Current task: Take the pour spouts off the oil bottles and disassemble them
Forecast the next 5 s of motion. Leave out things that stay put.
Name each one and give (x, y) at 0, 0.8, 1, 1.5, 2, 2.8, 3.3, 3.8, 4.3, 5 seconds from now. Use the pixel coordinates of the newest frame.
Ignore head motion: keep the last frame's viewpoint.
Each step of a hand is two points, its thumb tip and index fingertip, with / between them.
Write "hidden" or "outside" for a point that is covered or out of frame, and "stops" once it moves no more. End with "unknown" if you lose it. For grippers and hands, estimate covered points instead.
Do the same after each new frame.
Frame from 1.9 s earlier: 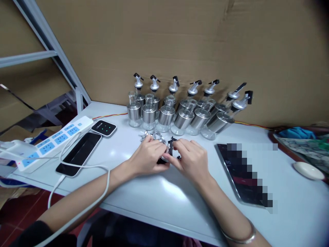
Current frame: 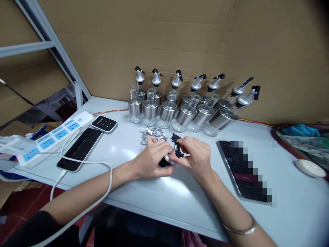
silver pour spout body: (169, 160) (164, 156) (165, 159) (167, 169) stops
black spout lever: (177, 149) (171, 152) (171, 155) (184, 144) (186, 133) (177, 135) (176, 135) hidden hidden hidden
left hand: (171, 162)/(168, 159) (184, 179)/(167, 159) (186, 184)/(163, 164) (180, 174)/(169, 169) (177, 168)/(170, 168) (173, 168)/(169, 168) stops
right hand: (167, 156)/(176, 148) (162, 154)/(169, 146) (160, 159)/(171, 152) (190, 134)/(189, 146) (191, 136)/(189, 135) (187, 140)/(178, 135) (185, 139)/(177, 138) (185, 141)/(177, 140) stops

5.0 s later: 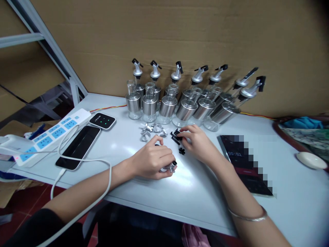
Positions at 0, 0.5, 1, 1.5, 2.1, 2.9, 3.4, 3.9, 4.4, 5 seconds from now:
silver pour spout body: (169, 167) (169, 167) (168, 167) (167, 157) (162, 145) (164, 145) (164, 143) stops
small black spout cap: (174, 163) (174, 163) (174, 163) (173, 148) (166, 140) hidden hidden hidden hidden (179, 143)
left hand: (173, 164)/(169, 164) (173, 164)/(169, 164) (173, 164)/(169, 164) (179, 160)/(170, 152) (166, 143)/(168, 141) (168, 146)/(168, 146) (169, 146)/(170, 135) (172, 147)/(173, 140) (169, 142)/(170, 139) (168, 142)/(169, 142)
right hand: (183, 138)/(175, 136) (183, 138)/(174, 138) (182, 140)/(172, 137) (181, 138)/(174, 132) (175, 142)/(172, 140) (168, 143)/(169, 146) (168, 141)/(167, 147) (170, 139)/(169, 148) (170, 138)/(175, 147) (181, 143)/(178, 146)

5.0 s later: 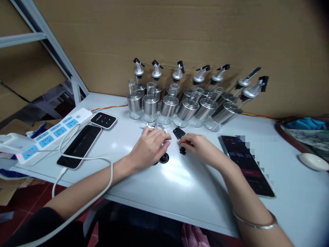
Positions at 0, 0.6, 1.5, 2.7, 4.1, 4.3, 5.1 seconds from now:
small black spout cap: (179, 143) (185, 148) (183, 146) (181, 149) (181, 150) (181, 150) (183, 149)
right hand: (182, 143)/(178, 146) (193, 151)/(186, 151) (186, 145)/(182, 149) (180, 146)/(181, 151) (182, 149)/(183, 151) (181, 150)/(183, 151) (184, 156)/(182, 149)

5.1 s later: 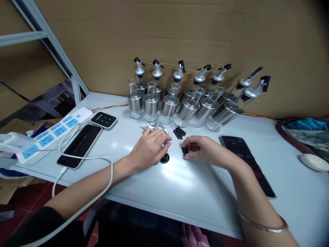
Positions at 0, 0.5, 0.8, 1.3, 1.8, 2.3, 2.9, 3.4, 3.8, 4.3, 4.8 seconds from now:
silver pour spout body: (167, 143) (166, 143) (169, 140) (169, 139) (169, 143) (171, 142) (168, 142) (167, 147) (167, 152) (170, 150) (172, 151)
black ribbed spout stopper: hidden hidden hidden hidden (175, 145) (177, 143) (174, 144) (174, 149) (178, 153) (175, 152) (181, 153)
left hand: (169, 142)/(170, 143) (169, 143)/(169, 143) (167, 139)/(170, 140) (163, 143)/(172, 143) (173, 150)/(176, 136) (174, 148)/(178, 139) (174, 149)/(173, 135) (175, 160)/(171, 140) (176, 169)/(164, 151) (173, 164)/(161, 148) (172, 152)/(161, 152)
right hand: (184, 157)/(183, 149) (184, 144)/(184, 145) (177, 145)/(176, 140) (171, 144)/(170, 144) (173, 142)/(174, 149) (174, 142)/(177, 147) (173, 138)/(176, 150) (172, 147)/(177, 156) (176, 154)/(176, 155) (173, 150)/(175, 155) (179, 157)/(177, 155)

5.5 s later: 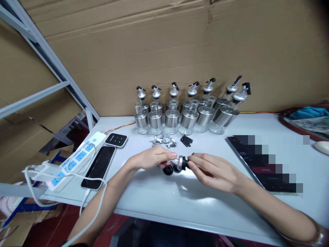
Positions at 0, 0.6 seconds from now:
silver pour spout body: (178, 163) (166, 141)
black ribbed spout stopper: (185, 163) (195, 154)
left hand: (180, 155)/(163, 165) (163, 136)/(158, 150)
right hand: (193, 166)/(187, 171) (198, 158)/(194, 158)

